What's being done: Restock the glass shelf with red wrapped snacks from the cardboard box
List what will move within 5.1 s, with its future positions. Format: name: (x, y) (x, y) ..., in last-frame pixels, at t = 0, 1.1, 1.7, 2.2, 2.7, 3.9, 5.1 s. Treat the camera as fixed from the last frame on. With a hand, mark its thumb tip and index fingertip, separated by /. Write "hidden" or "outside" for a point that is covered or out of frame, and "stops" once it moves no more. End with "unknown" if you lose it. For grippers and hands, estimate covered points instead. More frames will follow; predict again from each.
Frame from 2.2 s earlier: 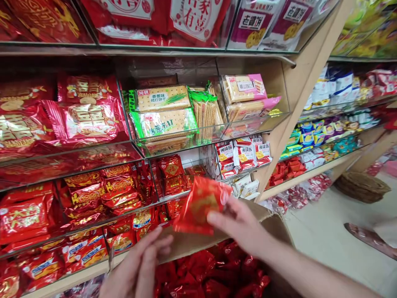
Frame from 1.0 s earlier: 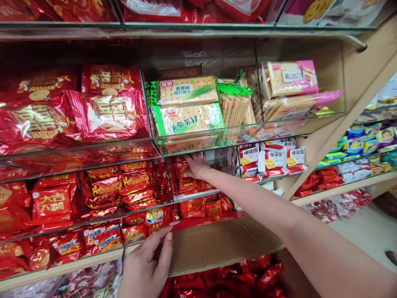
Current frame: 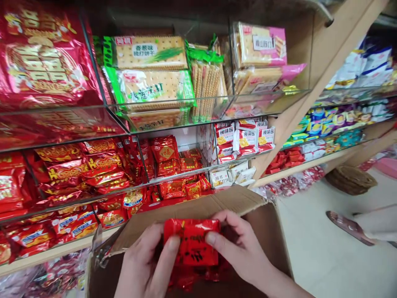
red snack packet with lettering: (192, 243) (203, 279) (235, 258) (235, 265) (235, 265) (235, 265) (213, 224)
red snack packet with gold diamond: hidden hidden hidden (202, 274) (202, 250) (166, 156) (166, 156)
right hand: (210, 234)/(212, 236) (219, 278)/(215, 276) (245, 262)/(241, 250) (213, 248)/(215, 261) (219, 240)/(215, 228) (180, 157)/(179, 148) (219, 225)/(216, 211)

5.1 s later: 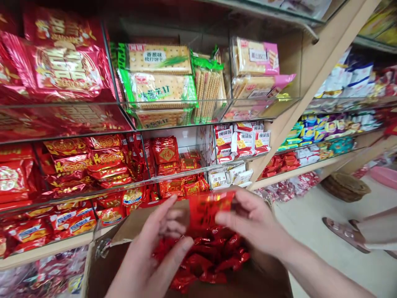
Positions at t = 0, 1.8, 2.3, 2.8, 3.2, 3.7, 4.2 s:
red snack packet with lettering: (210, 211) hidden (183, 143) stops
red snack packet with lettering: hidden hidden hidden hidden hidden (154, 276) (176, 218)
left hand: (181, 235)/(175, 199) (155, 211)/(158, 209) (154, 214)/(157, 210) (152, 213)/(156, 210) (149, 210)/(153, 206) (130, 221)/(137, 205) (164, 199)/(165, 201)

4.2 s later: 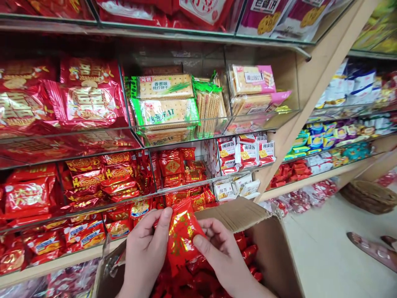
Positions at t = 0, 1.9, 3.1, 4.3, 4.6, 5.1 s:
red snack packet with lettering: (183, 233) (192, 158) (189, 154) stops
red snack packet with gold diamond: hidden hidden (173, 296) (220, 291) (204, 277) (182, 200)
left hand: (171, 214)/(173, 216) (138, 235)/(141, 219) (171, 277)/(175, 265) unknown
right hand: (196, 236)/(193, 230) (186, 161)/(189, 153) (235, 248)/(228, 244) outside/(210, 286) (228, 245)/(227, 258) (194, 192)/(195, 186)

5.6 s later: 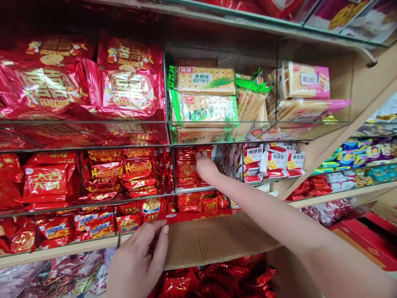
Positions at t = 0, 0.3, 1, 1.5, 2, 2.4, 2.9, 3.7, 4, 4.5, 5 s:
red snack packet with gold diamond: (187, 168) (189, 169) (196, 172) (196, 172) (196, 172) (196, 172) hidden hidden hidden hidden hidden
red snack packet with gold emblem: hidden hidden hidden (226, 290) outside outside (189, 172) stops
left hand: (167, 234)/(166, 228) (169, 233)/(166, 228) (169, 246)/(173, 258) (225, 284)/(213, 261) outside/(228, 283) (195, 278)/(208, 261) (167, 233)/(166, 225) (168, 235)/(165, 228) (173, 232)/(168, 225) (173, 236)/(168, 228) (182, 249)/(183, 235)
right hand: (193, 166)/(194, 161) (194, 165)/(197, 157) (251, 253)/(254, 255) outside (272, 289)/outside outside/(262, 261) (196, 172)/(198, 165) (198, 173)/(200, 158) (260, 268)/(258, 280) (257, 277)/(249, 261) (264, 270)/(256, 271)

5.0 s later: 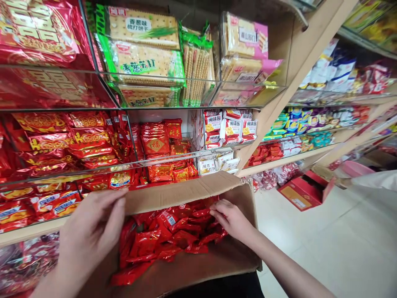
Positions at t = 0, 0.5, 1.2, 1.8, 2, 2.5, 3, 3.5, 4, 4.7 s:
red snack packet with gold diamond: (203, 214) (192, 220) (158, 204) (151, 149) (153, 146) (156, 148) (156, 148) (156, 148) hidden hidden
red snack packet with gold emblem: hidden hidden hidden hidden hidden hidden (177, 236) (182, 227) (166, 144) (153, 150)
left hand: (129, 199)/(132, 190) (175, 205)/(179, 216) (109, 187)/(129, 179) (121, 186)/(124, 184) (126, 185)/(126, 185) (125, 188)/(127, 186) (170, 244)/(175, 225) (161, 214)/(164, 219) (113, 191)/(107, 180) (121, 194)/(121, 189)
right hand: (212, 211)/(207, 213) (213, 196)/(208, 202) (170, 186)/(174, 183) (154, 147)/(156, 140) (158, 145)/(162, 132) (190, 224)/(188, 216) (182, 242)/(179, 230) (203, 198)/(202, 212) (176, 143)/(179, 140) (156, 151)/(163, 137)

